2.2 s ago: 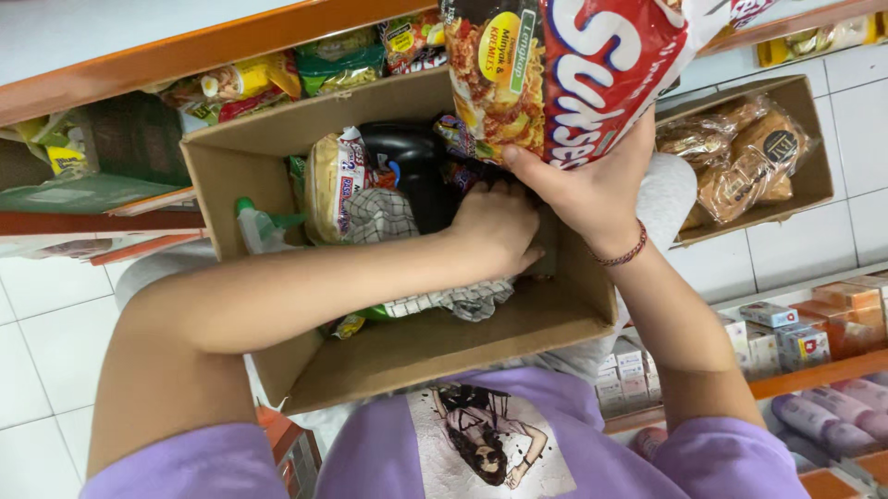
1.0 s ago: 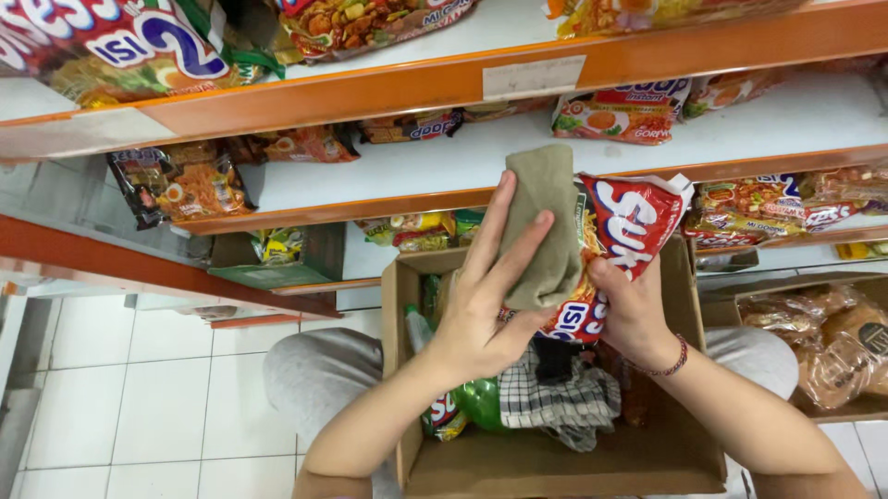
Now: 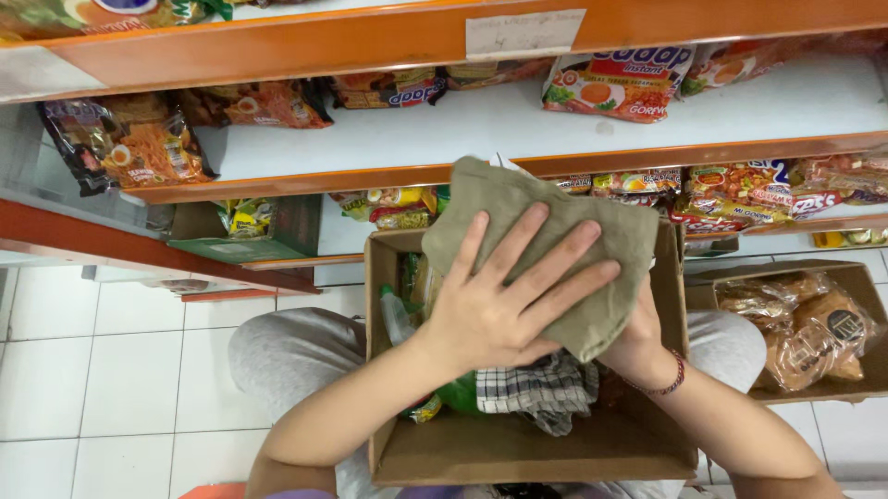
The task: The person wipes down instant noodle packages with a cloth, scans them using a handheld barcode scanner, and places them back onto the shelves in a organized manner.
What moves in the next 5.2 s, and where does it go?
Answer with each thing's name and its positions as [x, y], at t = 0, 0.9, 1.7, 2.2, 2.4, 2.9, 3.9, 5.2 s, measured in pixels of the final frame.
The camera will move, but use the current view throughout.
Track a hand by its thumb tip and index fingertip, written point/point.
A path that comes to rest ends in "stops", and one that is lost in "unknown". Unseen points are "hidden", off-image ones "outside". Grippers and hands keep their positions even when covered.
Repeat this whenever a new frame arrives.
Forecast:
red Sukses's noodle packet: [624, 210] [580, 207] [617, 234] [622, 209] [595, 220] [568, 292] [669, 239] [626, 265]
olive green cloth: [548, 249] [565, 265] [495, 232] [558, 322] [522, 298] [522, 232] [464, 285] [452, 281]
black and white checkered cloth: [538, 388] [538, 388] [538, 388] [538, 388] [538, 388] [538, 388] [538, 388] [573, 306]
left hand: [570, 330]/[609, 263] [568, 328]/[610, 281] [552, 332]/[531, 248] [537, 343]/[587, 332] [546, 322]/[555, 275] [545, 296]/[541, 217] [466, 331]/[492, 298] [601, 363]/[648, 351]
right hand: [610, 275]/[599, 228] [651, 228]/[559, 222] [714, 210]/[646, 173] [710, 206]/[647, 174] [662, 224]/[624, 193] [593, 273]/[555, 260] [800, 228]/[730, 193] [661, 282]/[601, 268]

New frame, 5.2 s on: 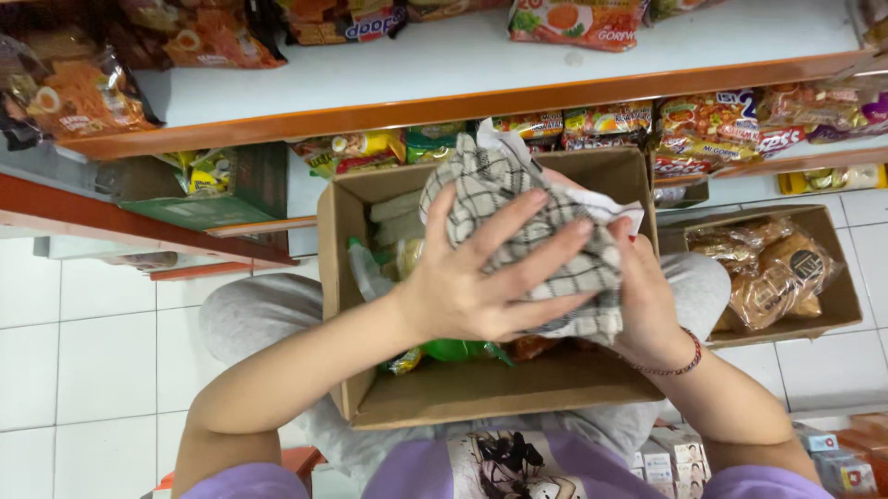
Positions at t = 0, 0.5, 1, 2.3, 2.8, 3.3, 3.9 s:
red Sukses's noodle packet: [590, 205] [582, 180] [583, 173] [627, 187] [632, 229] [641, 199] [692, 220]
black and white checkered cloth: [527, 236] [520, 222] [507, 267] [530, 270] [516, 241] [520, 197] [461, 278]
left hand: [564, 302]/[607, 280] [555, 304]/[586, 264] [537, 324]/[536, 311] [561, 350]/[588, 333] [559, 345]/[578, 327] [552, 275]/[552, 258] [485, 349]/[510, 297]
right hand: [624, 218]/[565, 211] [614, 214]/[574, 227] [686, 158]/[609, 133] [749, 277]/[624, 168] [621, 294]/[561, 224] [629, 272]/[566, 209] [717, 264]/[741, 128]

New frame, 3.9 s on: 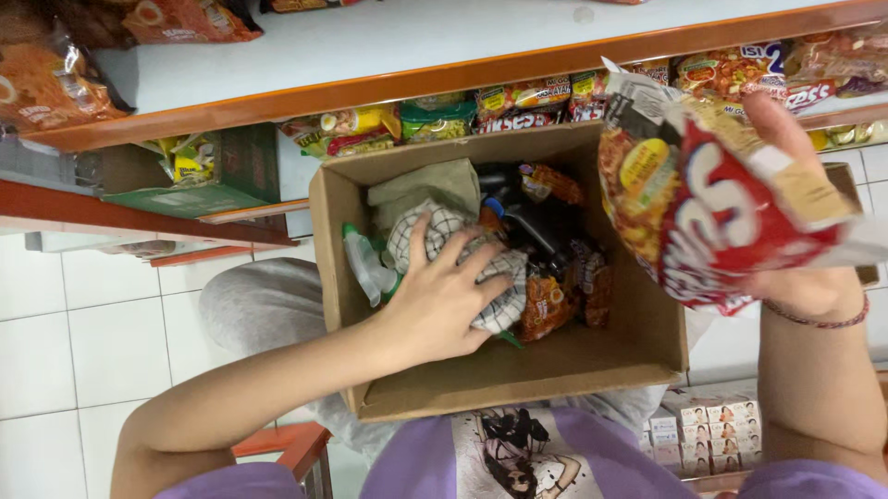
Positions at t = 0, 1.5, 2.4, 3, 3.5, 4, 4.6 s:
red Sukses's noodle packet: [708, 201] [589, 255] [765, 246] [749, 243] [637, 245] [512, 269] [488, 275]
black and white checkered cloth: [458, 263] [495, 294] stops
black barcode scanner: [524, 219] hidden [520, 224] [523, 212] [469, 196] [438, 178] [402, 187]
left hand: [484, 336]/[509, 282] [589, 191]/[573, 190] [521, 221]/[484, 238] [514, 219]/[507, 216] [447, 233]/[487, 184] [467, 232]/[453, 209] [454, 236]/[435, 212]
right hand: [735, 251]/[768, 96] [599, 319]/[601, 215] [760, 295]/[813, 220] [746, 291]/[792, 213] [660, 283]/[668, 200] [527, 295]/[495, 219] [510, 266]/[497, 216]

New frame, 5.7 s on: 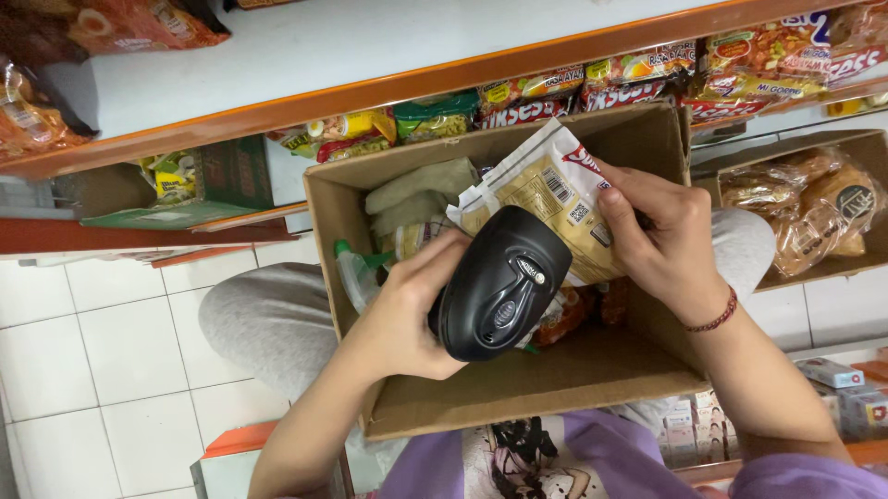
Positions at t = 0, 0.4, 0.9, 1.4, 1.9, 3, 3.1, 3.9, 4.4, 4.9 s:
red Sukses's noodle packet: [544, 201] [565, 192] [578, 175] [523, 212] [455, 227] outside outside outside outside outside
black barcode scanner: [499, 284] [434, 193] [458, 198] [341, 199] stops
left hand: [486, 337]/[485, 272] [457, 253]/[422, 194] [441, 257]/[433, 174] [395, 219]/[473, 202] [404, 287]/[393, 186] outside outside unknown
right hand: [607, 187]/[593, 163] [630, 173]/[619, 147] [637, 180]/[643, 145] [541, 270]/[526, 250] [534, 244]/[604, 53] outside outside outside outside outside

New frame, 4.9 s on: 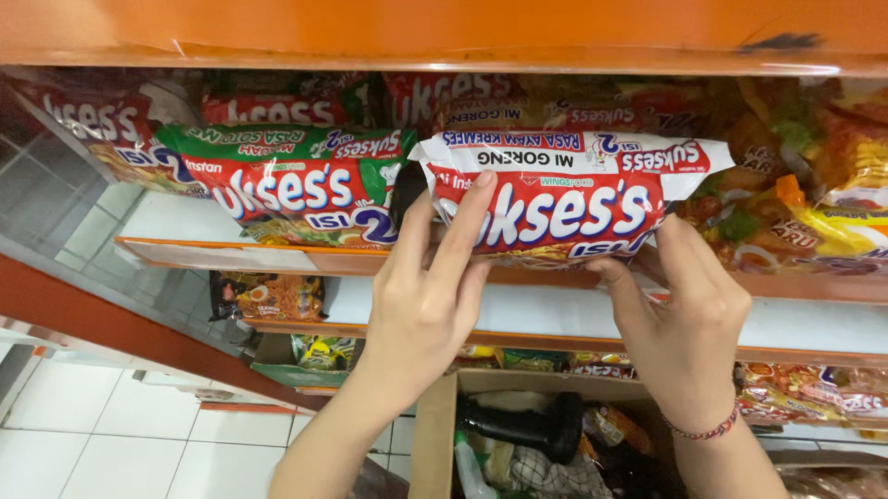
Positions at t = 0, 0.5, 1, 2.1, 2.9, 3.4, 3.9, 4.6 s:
red Sukses's noodle packet: [562, 197] [636, 194] [618, 192] hidden hidden hidden hidden hidden
black and orange Sedaap noodle packet: hidden hidden hidden hidden [619, 471] [615, 463] [621, 404] [611, 407]
left hand: [480, 261]/[488, 181] [541, 266]/[572, 182] [539, 270]/[568, 186] [540, 407]/[566, 368] [588, 484]/[588, 460] [589, 472]/[588, 459] [561, 404]/[545, 404] [532, 382]/[529, 366]
right hand: [602, 253]/[638, 226] [620, 269]/[661, 211] [612, 262]/[654, 203] [624, 394]/[625, 357] [631, 408]/[630, 396] [628, 410]/[627, 397] [656, 408]/[689, 357] [642, 431]/[661, 389]

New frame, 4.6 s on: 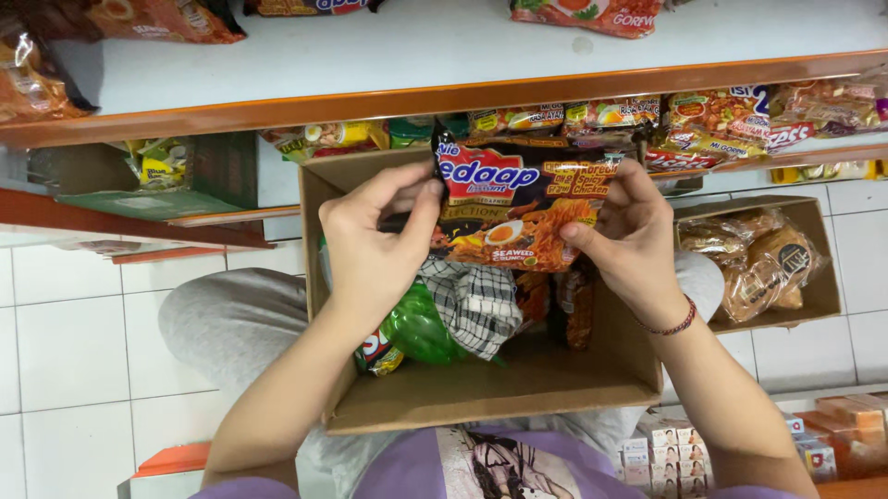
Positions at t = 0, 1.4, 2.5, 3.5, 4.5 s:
black and orange Sedaap noodle packet: [524, 201] [479, 35] [450, 58] stops
black and orange Sedaap noodle packet: [527, 204] [527, 204] [527, 204] [548, 228] [537, 134]
left hand: [429, 191]/[425, 172] [413, 80]/[388, 49] [437, 120]/[433, 106] [504, 221]/[504, 218] [419, 181]/[421, 166]
right hand: [565, 226]/[589, 175] [537, 63]/[561, 36] [567, 49]/[579, 41] [533, 130]/[535, 120] [573, 112]/[533, 83]

